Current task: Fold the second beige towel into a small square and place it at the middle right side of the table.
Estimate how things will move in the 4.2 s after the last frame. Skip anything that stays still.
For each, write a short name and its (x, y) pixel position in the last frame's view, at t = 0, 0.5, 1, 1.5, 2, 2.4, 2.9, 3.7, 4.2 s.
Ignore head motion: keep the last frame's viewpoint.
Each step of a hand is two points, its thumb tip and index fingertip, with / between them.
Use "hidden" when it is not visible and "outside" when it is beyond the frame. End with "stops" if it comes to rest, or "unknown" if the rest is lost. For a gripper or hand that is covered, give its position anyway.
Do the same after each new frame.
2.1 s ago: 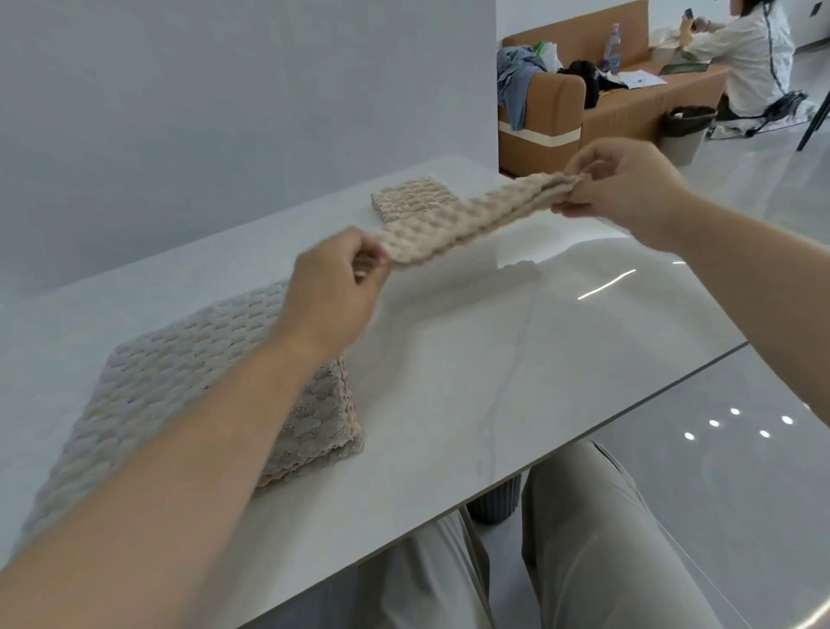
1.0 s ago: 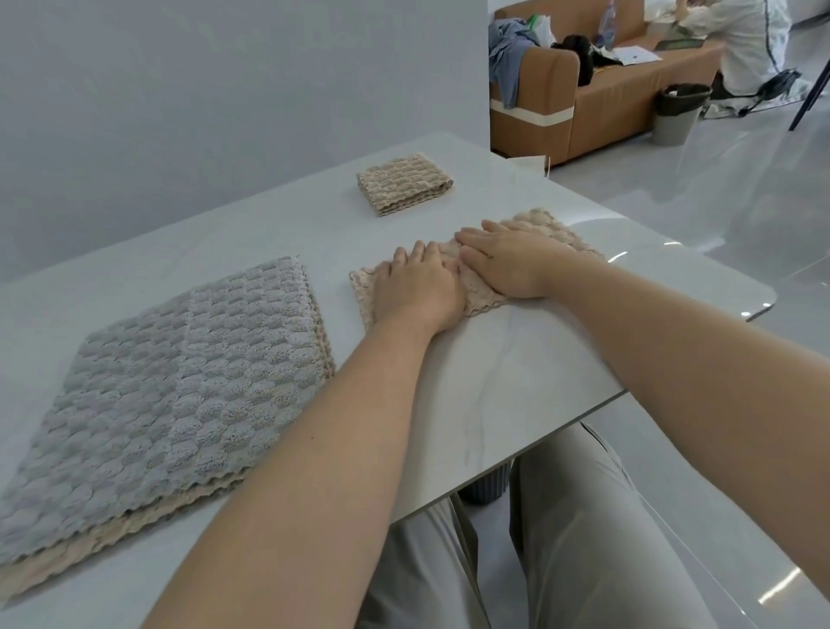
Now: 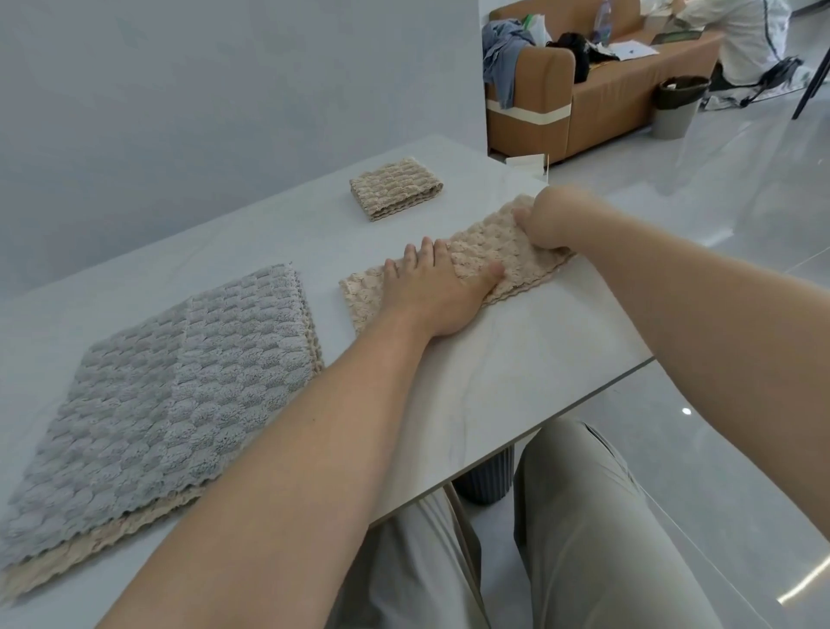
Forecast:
beige textured towel: (482, 253) (523, 251) (544, 260) (523, 283) (471, 273) (473, 271) (469, 280) (476, 318) (489, 300)
left hand: (500, 264)/(437, 238) (561, 271)/(476, 247) (581, 296)/(505, 242) (475, 206)/(461, 211) (453, 238)/(451, 229) (425, 258)/(423, 247) (415, 274)/(413, 264) (489, 261)/(493, 239) (474, 276)/(458, 240)
right hand: (539, 220)/(540, 211) (543, 171)/(577, 195) (537, 166)/(577, 165) (519, 223)/(534, 171) (498, 304)/(476, 277) (477, 321)/(453, 319) (471, 334)/(442, 329) (505, 301)/(507, 320) (512, 280)/(523, 310)

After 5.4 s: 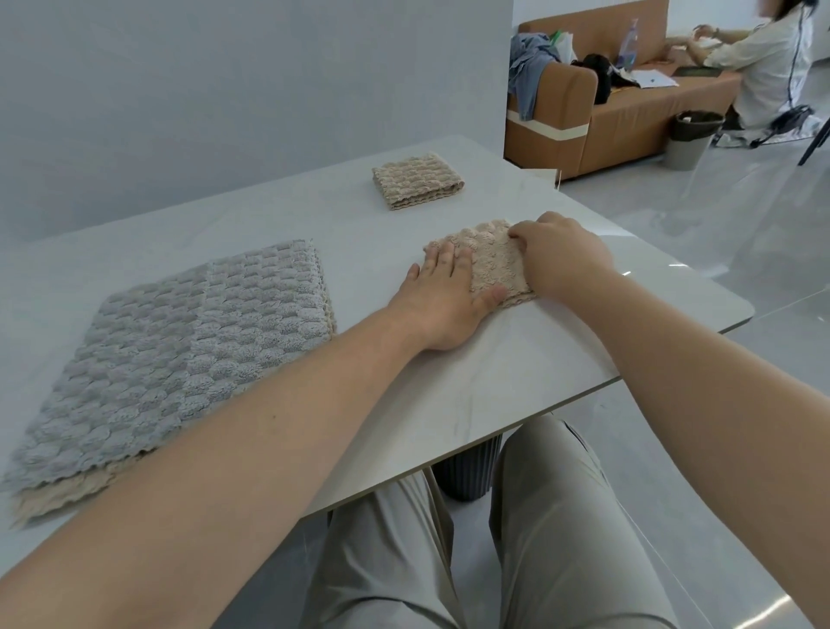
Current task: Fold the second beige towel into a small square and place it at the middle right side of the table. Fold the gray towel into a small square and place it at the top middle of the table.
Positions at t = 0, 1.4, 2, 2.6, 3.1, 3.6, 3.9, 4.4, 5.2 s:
beige textured towel: (490, 262) (399, 275) stops
gray textured towel: (192, 350) (161, 353) (146, 331) (167, 308) (146, 314) (143, 306) (189, 359) (216, 374) (199, 331)
left hand: (499, 285)/(462, 245) (118, 449)/(119, 430) (59, 347)/(66, 357) (165, 353)/(124, 284) (87, 356)/(90, 340) (105, 335)/(87, 300) (95, 331)/(119, 306) (100, 340)/(60, 326) (63, 271)/(41, 293)
right hand: (531, 246)/(514, 234) (268, 401)/(269, 393) (221, 265)/(222, 276) (247, 321)/(224, 294) (204, 317)/(214, 282) (231, 258)/(221, 241) (227, 255)/(227, 246) (250, 312)/(279, 264) (261, 217)/(279, 208)

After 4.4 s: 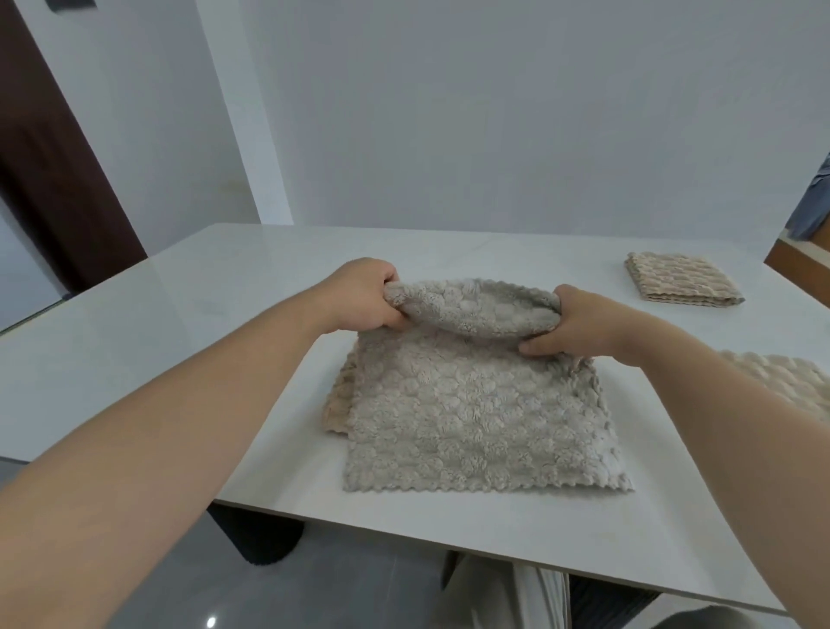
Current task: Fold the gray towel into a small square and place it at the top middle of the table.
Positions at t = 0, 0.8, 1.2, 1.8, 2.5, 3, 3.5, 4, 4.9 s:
gray textured towel: (473, 389) (468, 347) (467, 355) (477, 378) (477, 390) (478, 386) (473, 344) (473, 321) (474, 267)
left hand: (410, 326)/(392, 305) (408, 269)/(388, 278) (387, 283)/(386, 276) (358, 387)/(371, 382) (383, 449)/(367, 417) (371, 402)/(381, 384) (383, 352)/(392, 314) (387, 307)/(381, 296) (370, 263)/(371, 255)
right hand: (517, 350)/(545, 317) (553, 275)/(567, 271) (561, 294)/(560, 294) (591, 393)/(572, 379) (570, 463)/(573, 435) (599, 428)/(582, 407) (596, 309)/(577, 310) (607, 277)/(577, 277) (604, 255)/(579, 251)

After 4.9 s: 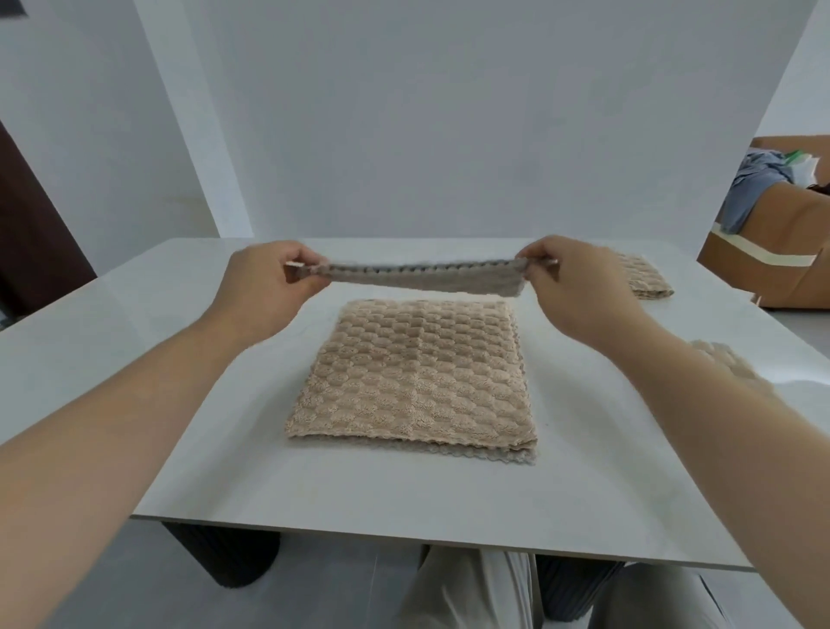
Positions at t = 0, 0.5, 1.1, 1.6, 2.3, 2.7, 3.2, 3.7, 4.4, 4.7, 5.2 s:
gray textured towel: (425, 276) (421, 361) (431, 381) (424, 370) (421, 372) (427, 287) (423, 259) (427, 261) (429, 262) (430, 262) (415, 243)
left hand: (327, 276)/(327, 269) (322, 411)/(328, 396) (426, 327)/(423, 303) (381, 342)/(361, 324) (350, 333)/(341, 336) (395, 219)/(378, 210) (412, 209)/(394, 191) (425, 203)/(413, 185) (452, 218)/(432, 183) (432, 229)/(434, 178) (397, 200)/(396, 161)
right hand: (540, 260)/(520, 257) (529, 390)/(513, 383) (442, 330)/(429, 315) (467, 339)/(486, 320) (484, 332)/(499, 340) (490, 252)/(472, 234) (469, 241)/(442, 233) (440, 217)/(454, 229) (440, 214)/(452, 225) (433, 211)/(450, 219) (435, 233)/(472, 247)

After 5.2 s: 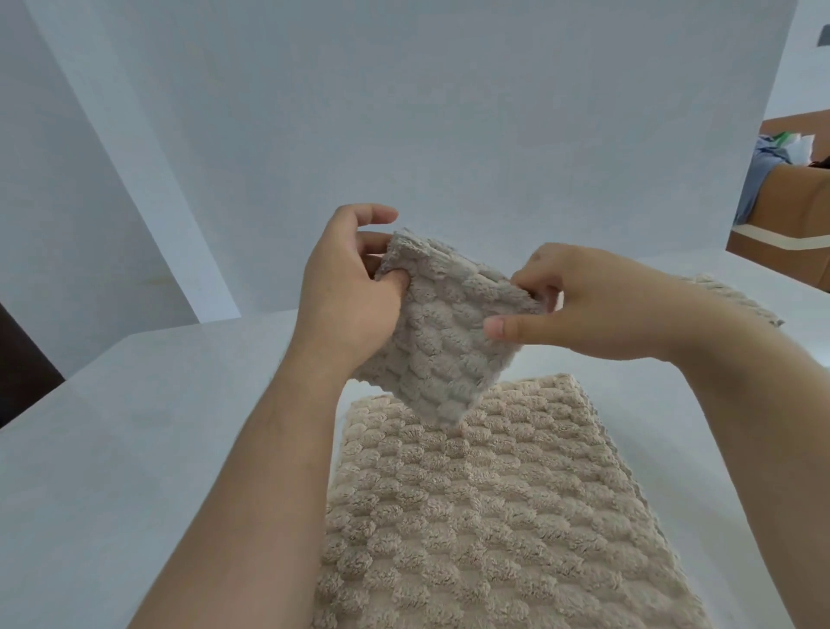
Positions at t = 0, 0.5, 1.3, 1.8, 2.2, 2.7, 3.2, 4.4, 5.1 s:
gray textured towel: (444, 331) (451, 332) (464, 320) (423, 338) (401, 333) (402, 318) (404, 322) (464, 321) (472, 356)
left hand: (404, 267)/(396, 213) (405, 285)/(389, 243) (408, 246)/(403, 241) (374, 274)/(370, 280) (346, 293)/(341, 303) (351, 279)/(352, 289) (334, 275)/(323, 275) (423, 278)/(428, 281) (416, 294)/(409, 312)
right hand: (482, 320)/(536, 326) (488, 273)/(540, 296) (489, 263)/(532, 288) (467, 298)/(491, 312) (411, 400)/(452, 362) (456, 335)/(466, 328) (471, 357)/(473, 323) (512, 247)/(508, 303) (516, 285)/(519, 318)

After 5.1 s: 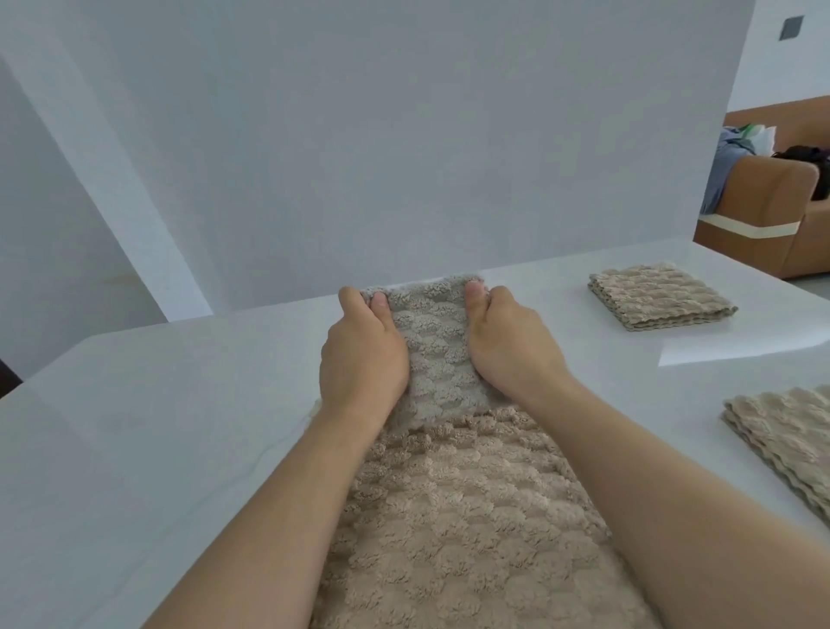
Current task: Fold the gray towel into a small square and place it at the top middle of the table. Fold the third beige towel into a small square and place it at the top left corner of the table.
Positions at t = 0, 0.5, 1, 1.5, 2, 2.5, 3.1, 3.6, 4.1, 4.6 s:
gray textured towel: (433, 350) (409, 314) (406, 329) (401, 326) (400, 330) (400, 328) (396, 334) stops
beige textured towel: (460, 525) (460, 525) (460, 525) (460, 525) (460, 525) (460, 525) (460, 525) (460, 525) (441, 482) (440, 482)
left hand: (373, 288)/(368, 307) (371, 285)/(363, 288) (371, 320)/(369, 302) (367, 307)/(360, 299) (390, 311)/(386, 301) (386, 313)/(373, 298) (326, 394)/(327, 367) (325, 431)/(318, 432) (328, 438)/(318, 425) (331, 443)/(327, 422)
right hand: (474, 277)/(481, 310) (449, 294)/(436, 273) (439, 316)/(435, 317) (436, 311)/(439, 300) (412, 308)/(415, 294) (417, 310)/(418, 284) (452, 340)/(461, 301) (542, 388)/(549, 362) (531, 404)/(535, 401) (526, 387)/(518, 380)

